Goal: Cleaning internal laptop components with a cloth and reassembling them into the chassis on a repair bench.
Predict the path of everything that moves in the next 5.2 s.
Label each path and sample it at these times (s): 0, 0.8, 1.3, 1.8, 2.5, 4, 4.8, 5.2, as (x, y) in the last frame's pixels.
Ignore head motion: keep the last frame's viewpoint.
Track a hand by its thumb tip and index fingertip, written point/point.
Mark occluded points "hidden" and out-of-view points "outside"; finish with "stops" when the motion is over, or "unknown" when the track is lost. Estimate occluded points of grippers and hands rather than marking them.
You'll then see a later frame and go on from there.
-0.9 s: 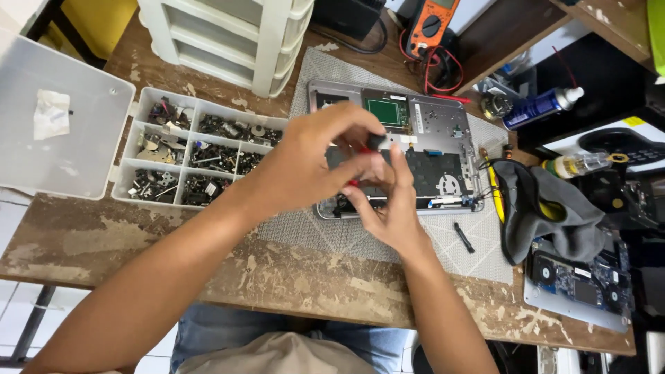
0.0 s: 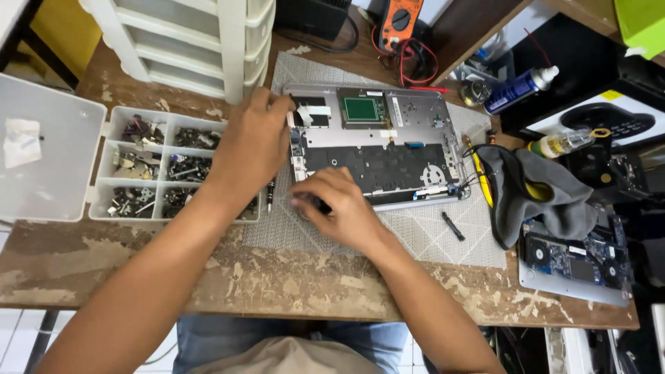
red and black screwdriver: (273, 171) (276, 146) stops
gray and yellow cloth: (535, 195) (535, 195) (556, 195) (552, 203) (596, 191) hidden outside outside
orange and black screwdriver: hidden hidden (495, 146) (495, 146) (495, 146) (495, 146) (491, 149) (521, 119)
left hand: (282, 127)/(291, 111) (358, 202)/(356, 201) (352, 208)/(361, 203) (349, 207)/(357, 199) (343, 208)/(353, 198) (353, 203)/(355, 204) (355, 207)/(356, 207) (361, 197)/(364, 194)
right hand: (294, 202)/(288, 194) (472, 168)/(470, 162) (485, 190)/(488, 171) (482, 176)/(502, 145) outside unknown

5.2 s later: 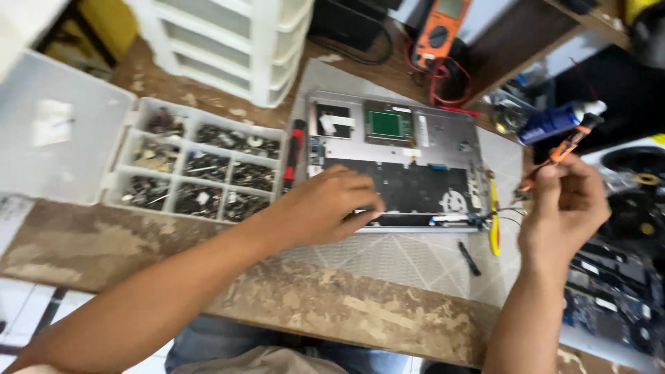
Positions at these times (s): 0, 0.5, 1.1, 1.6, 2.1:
orange and black screwdriver: (559, 154) (371, 169) hidden hidden hidden
left hand: (375, 215)/(378, 212) (356, 177)/(371, 151) (368, 197)/(382, 183) (365, 204)/(367, 198) (368, 208)/(359, 198)
right hand: (544, 166)/(551, 160) (357, 194)/(364, 179) (347, 203)/(356, 186) (345, 200)/(348, 196) (335, 207)/(338, 210)

